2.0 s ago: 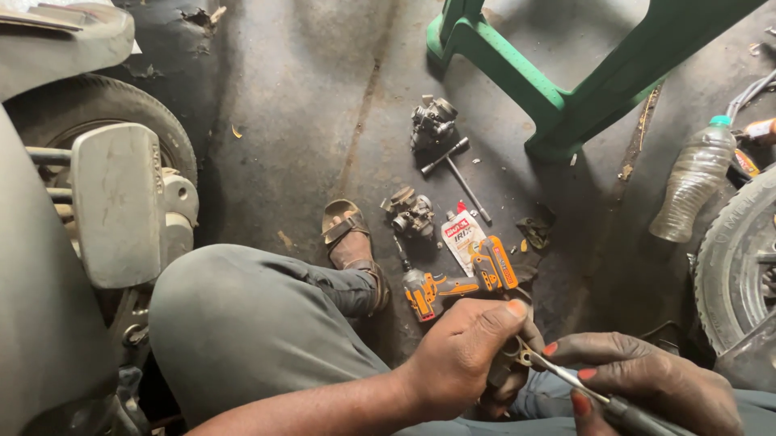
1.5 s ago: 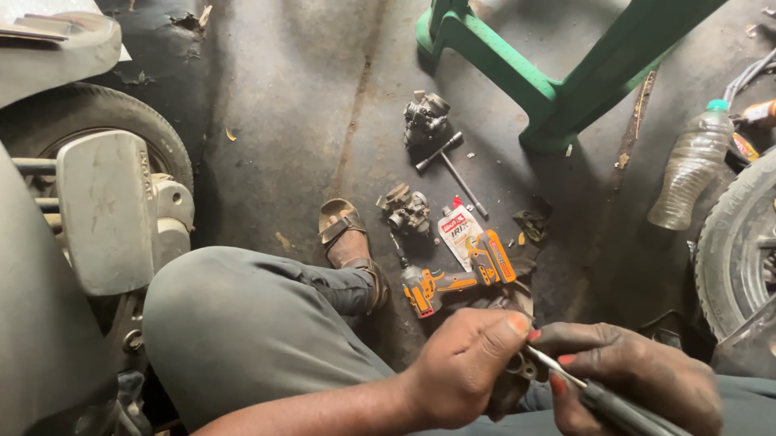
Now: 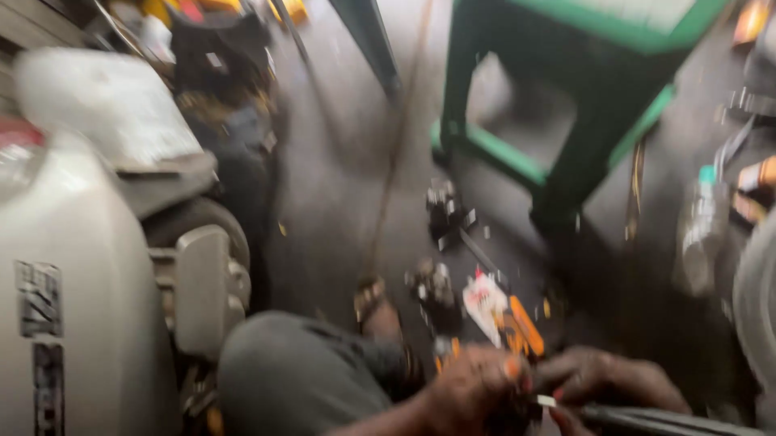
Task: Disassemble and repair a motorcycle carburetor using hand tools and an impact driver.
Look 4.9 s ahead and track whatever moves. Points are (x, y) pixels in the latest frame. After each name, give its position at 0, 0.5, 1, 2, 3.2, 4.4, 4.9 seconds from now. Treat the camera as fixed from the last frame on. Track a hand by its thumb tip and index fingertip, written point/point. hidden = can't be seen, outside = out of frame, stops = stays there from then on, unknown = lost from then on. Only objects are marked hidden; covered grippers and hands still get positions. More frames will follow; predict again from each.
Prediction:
grey-handled flat screwdriver: (606, 414) (614, 407) (605, 405) (558, 416) (571, 431) (647, 390) (539, 404)
small metal carburetor part: hidden (521, 403) (515, 387) (494, 382) (497, 390) (495, 402) (505, 372)
left hand: (516, 369)/(516, 403) (506, 339)/(534, 406) (508, 341)/(537, 384) (476, 340)/(518, 381) (484, 334)/(517, 404) (490, 350)/(505, 434) (496, 351)/(517, 381)
right hand: (568, 409)/(567, 405) (561, 401)/(575, 390) (557, 397)/(571, 386) outside/(570, 404) outside/(565, 417) (594, 390)/(605, 376) (580, 418)/(565, 409)

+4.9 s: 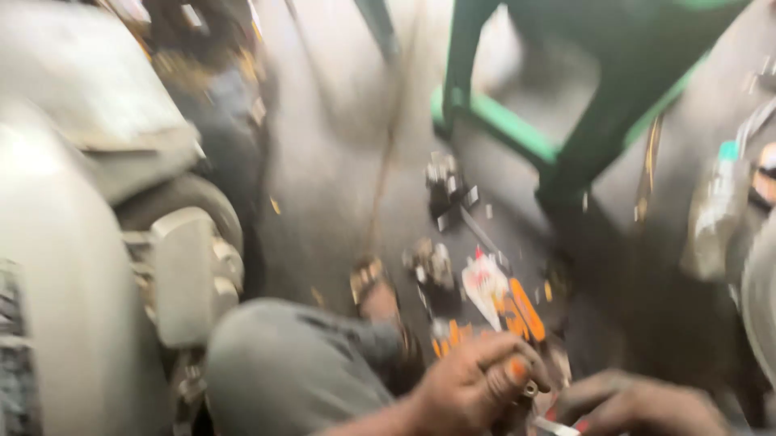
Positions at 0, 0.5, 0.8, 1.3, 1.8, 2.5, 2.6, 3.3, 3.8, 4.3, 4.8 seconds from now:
grey-handled flat screwdriver: (563, 430) (598, 423) (621, 418) outside outside outside outside outside outside outside outside
small metal carburetor part: (526, 395) (512, 381) (504, 372) (520, 394) (530, 405) (526, 400) (525, 398) (523, 396) (525, 399) (524, 401) (529, 407)
left hand: (519, 374)/(538, 403) (494, 335)/(501, 331) (484, 333)/(523, 358) (501, 350)/(547, 383) (520, 370)/(554, 396) (512, 365)/(549, 396) (512, 364)/(548, 394) (506, 372)/(536, 393) (510, 375)/(538, 393) (509, 386)/(532, 389) (516, 385)/(540, 405)
right hand: outside (531, 327)/(519, 326) (566, 405)/(578, 392) (568, 418)/(593, 414) (560, 422)/(583, 415) (578, 413)/(603, 416) (578, 408)/(604, 415) (569, 416)/(584, 410) (569, 423)/(579, 412) (562, 414)/(577, 413) (564, 427)/(579, 414)

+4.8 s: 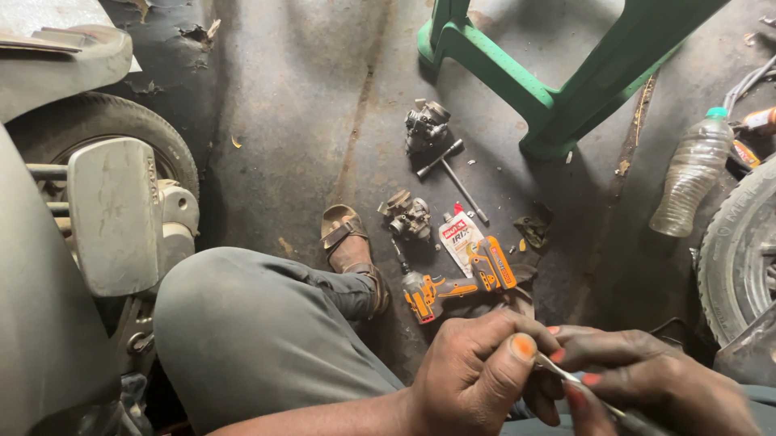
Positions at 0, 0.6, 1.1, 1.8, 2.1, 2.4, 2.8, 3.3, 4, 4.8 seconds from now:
grey-handled flat screwdriver: (628, 420) (623, 400) (662, 425) (643, 420) (637, 421) (637, 423) (626, 403) (625, 400) (640, 411) (641, 418)
left hand: (526, 343)/(544, 363) (516, 333)/(541, 344) (510, 328)/(547, 380) (521, 325)/(545, 356) (525, 326)/(544, 366) (521, 327)/(548, 375) (514, 319)/(543, 359) (521, 326)/(547, 365) (522, 326)/(551, 365) (535, 339)/(540, 379)
right hand: (567, 385)/(589, 373) (564, 366)/(583, 362) (610, 425)/(627, 397) (581, 387)/(608, 374) (579, 390)/(601, 379) (576, 400)/(592, 389) (561, 387)/(570, 373) (566, 385)/(577, 373) (574, 385)/(575, 370) (574, 409)/(572, 391)

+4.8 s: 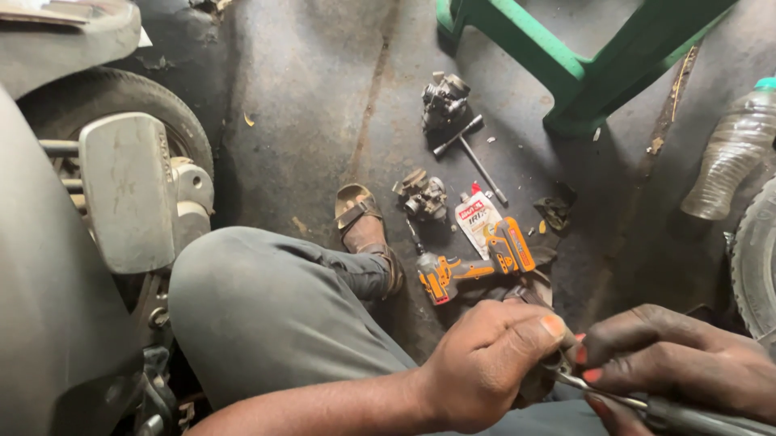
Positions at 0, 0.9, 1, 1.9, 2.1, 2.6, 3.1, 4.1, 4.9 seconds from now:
grey-handled flat screwdriver: (663, 412) (651, 420) (650, 420) (640, 413) (632, 406) (636, 416) (637, 424) (629, 405) (658, 410)
small metal carburetor part: (550, 366) (542, 359) (542, 358) (547, 344) (545, 342) (545, 346) (546, 347) (533, 351) (536, 358)
left hand: (550, 326)/(554, 367) (541, 311)/(567, 355) (544, 315)/(564, 354) (541, 308)/(559, 343) (540, 311)/(556, 342) (541, 313)/(558, 340) (538, 311)/(563, 339) (525, 304)/(556, 350) (536, 305)/(545, 364)
right hand: (590, 399)/(589, 381) (588, 394)/(604, 373) (592, 394)/(607, 370) (578, 375)/(598, 363) (573, 373)/(593, 368) (575, 382)/(591, 375) (573, 375)/(595, 369) (574, 392)/(586, 366) (588, 400)/(587, 362)

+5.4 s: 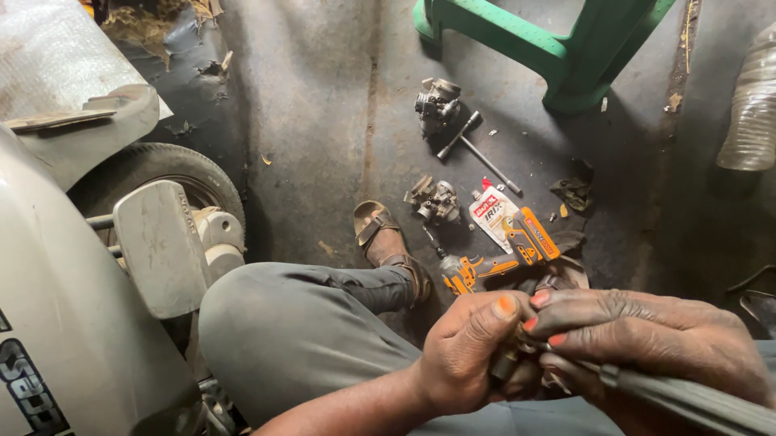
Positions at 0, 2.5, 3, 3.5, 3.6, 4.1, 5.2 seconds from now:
grey-handled flat screwdriver: (623, 380) (571, 410) (576, 400) (565, 402) (558, 392) (554, 387) (550, 393)
small metal carburetor part: (513, 357) (501, 377) (508, 373) (503, 373) (505, 365) (509, 365) (517, 360)
left hand: (503, 299)/(539, 353) (538, 379)/(524, 373) (542, 382)/(525, 375) (540, 387)/(525, 372) (538, 382)/(522, 367) (536, 385)/(530, 370) (545, 379)/(533, 355)
right hand: (554, 370)/(551, 344) (676, 427)/(634, 399) (630, 430)/(591, 400) (625, 435)/(587, 394) outside/(583, 395) (599, 429)/(578, 388) (594, 422)/(571, 388)

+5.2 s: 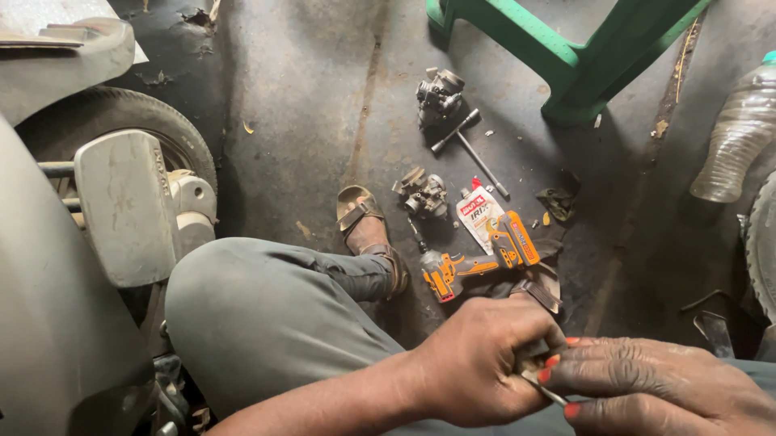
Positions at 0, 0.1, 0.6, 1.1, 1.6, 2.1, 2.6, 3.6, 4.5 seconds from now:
grey-handled flat screwdriver: (558, 398) (553, 384) (560, 384) (561, 378) (562, 388) (582, 410) (584, 418) (564, 391) (566, 410)
small metal carburetor part: (529, 363) (528, 354) (532, 352) (534, 346) (535, 349) (539, 364) (539, 370) (527, 360) (519, 382)
left hand: (556, 385)/(547, 359) (556, 382)/(546, 356) (554, 376)/(543, 349) (557, 373)/(543, 351) (554, 367)/(541, 346) (564, 385)/(558, 364) (563, 390)/(564, 369) (550, 387)/(569, 362) (512, 344)/(543, 376)
right hand: (602, 432)/(582, 396) outside/(583, 401) (603, 421)/(577, 384) (612, 402)/(585, 371) (596, 414)/(579, 373) (647, 407)/(605, 370) outside/(612, 410) (603, 435)/(589, 402) outside/(609, 430)

